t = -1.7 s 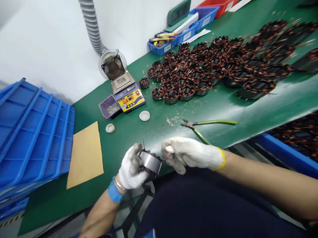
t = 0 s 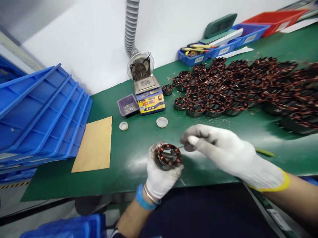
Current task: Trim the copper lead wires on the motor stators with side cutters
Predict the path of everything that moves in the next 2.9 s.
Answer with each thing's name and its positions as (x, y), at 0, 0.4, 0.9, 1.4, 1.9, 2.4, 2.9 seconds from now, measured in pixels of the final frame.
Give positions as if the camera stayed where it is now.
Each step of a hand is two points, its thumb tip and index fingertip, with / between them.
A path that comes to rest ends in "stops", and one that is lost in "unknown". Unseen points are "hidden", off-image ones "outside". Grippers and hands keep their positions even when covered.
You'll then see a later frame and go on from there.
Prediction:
copper-wound motor stator: (169, 156) (156, 153) (158, 155) (172, 150) (178, 150) (182, 152) (184, 150)
left hand: (180, 164)/(157, 145) (169, 157)/(147, 145) (173, 160)/(154, 147) (172, 154)/(159, 138) (171, 149)/(163, 154) (168, 144)/(159, 155) (170, 137)/(162, 149)
right hand: (182, 138)/(184, 140) (184, 143)/(180, 135) (191, 127)/(189, 127) unknown

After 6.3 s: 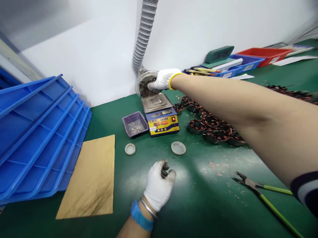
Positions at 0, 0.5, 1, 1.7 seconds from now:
copper-wound motor stator: (155, 87) (154, 94) (177, 120) (263, 212)
left hand: (171, 172)/(169, 164) (172, 173)/(169, 165) (186, 176)/(169, 159) outside/(281, 210)
right hand: (146, 86)/(153, 86) (148, 93)/(151, 87) unknown

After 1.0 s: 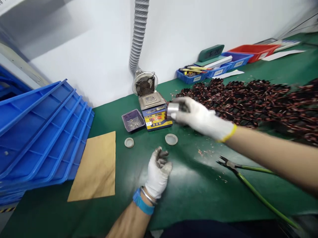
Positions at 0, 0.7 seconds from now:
copper-wound motor stator: (169, 114) (234, 182)
left hand: (176, 160)/(164, 149) (293, 219)/(247, 180)

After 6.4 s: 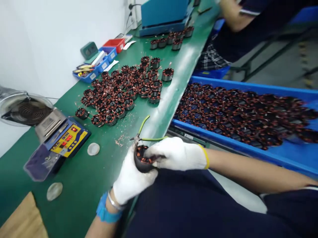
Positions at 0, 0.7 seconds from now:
copper-wound motor stator: (144, 159) (151, 150)
right hand: (153, 164)/(144, 159) (160, 160)/(153, 153)

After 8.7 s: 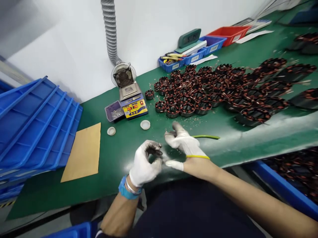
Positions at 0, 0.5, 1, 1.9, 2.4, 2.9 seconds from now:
left hand: (164, 160)/(162, 149) (185, 183)/(174, 164) (198, 188)/(186, 174) (117, 106)/(114, 110) (201, 165)/(195, 157) (202, 170)/(196, 168)
right hand: (163, 158)/(163, 141) (166, 162)/(169, 122) (166, 168)/(163, 134) unknown

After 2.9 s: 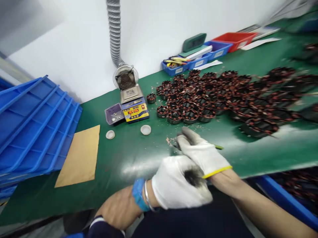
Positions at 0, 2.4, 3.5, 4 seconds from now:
copper-wound motor stator: (174, 117) (154, 154) (153, 159) (151, 167)
left hand: (207, 188)/(201, 184) (147, 148)/(159, 155) unknown
right hand: (180, 146)/(178, 126) (172, 162)/(172, 166) (163, 163)/(169, 167) (169, 157)/(172, 154)

